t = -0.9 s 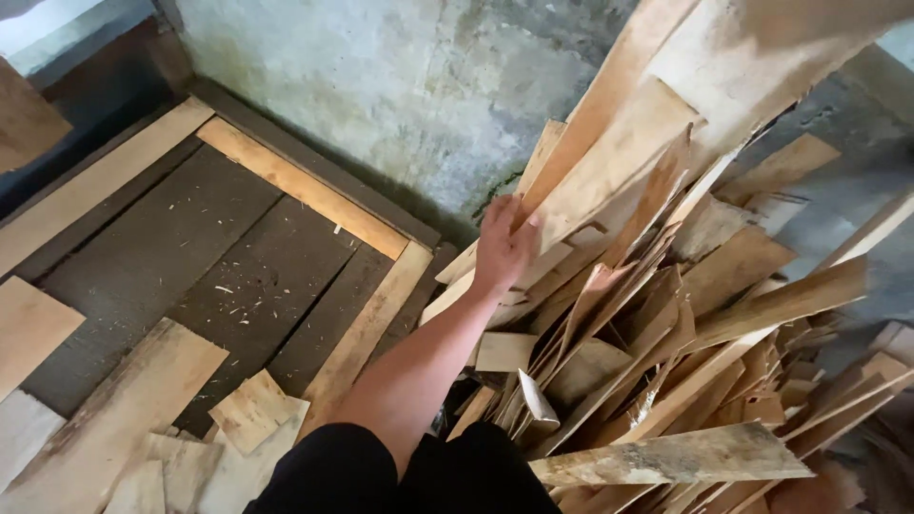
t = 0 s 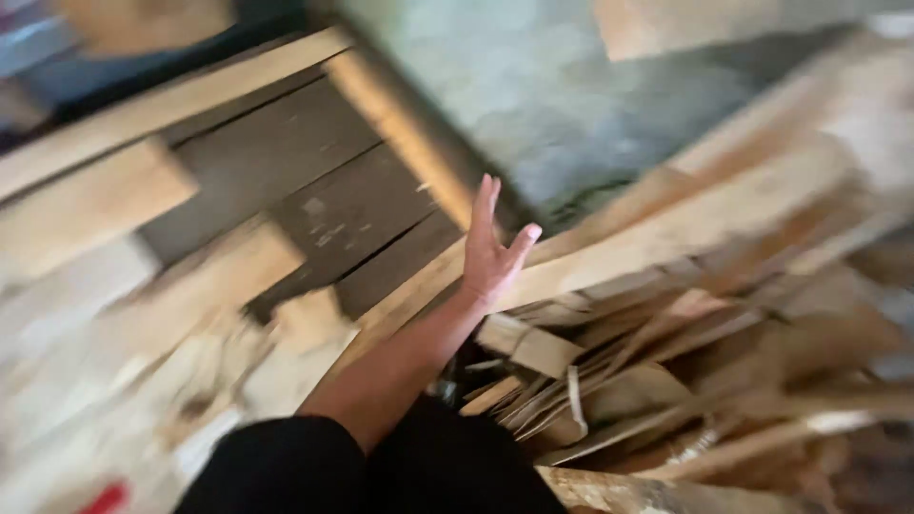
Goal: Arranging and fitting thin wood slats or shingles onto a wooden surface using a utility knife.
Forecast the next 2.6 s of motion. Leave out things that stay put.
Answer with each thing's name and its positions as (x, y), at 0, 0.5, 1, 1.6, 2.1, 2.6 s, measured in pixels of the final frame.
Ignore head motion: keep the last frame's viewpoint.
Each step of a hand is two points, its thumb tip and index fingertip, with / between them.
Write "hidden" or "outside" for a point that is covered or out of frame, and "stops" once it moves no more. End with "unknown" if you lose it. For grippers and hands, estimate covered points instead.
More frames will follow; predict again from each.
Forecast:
wide grey-stained wood veneer sheet: (700, 21) (237, 226) outside outside outside outside
red utility knife: (103, 501) (103, 501) (103, 501) (103, 501) (103, 501) (105, 463)
left hand: (539, 231)/(487, 182) (196, 416)/(192, 270) outside outside outside outside

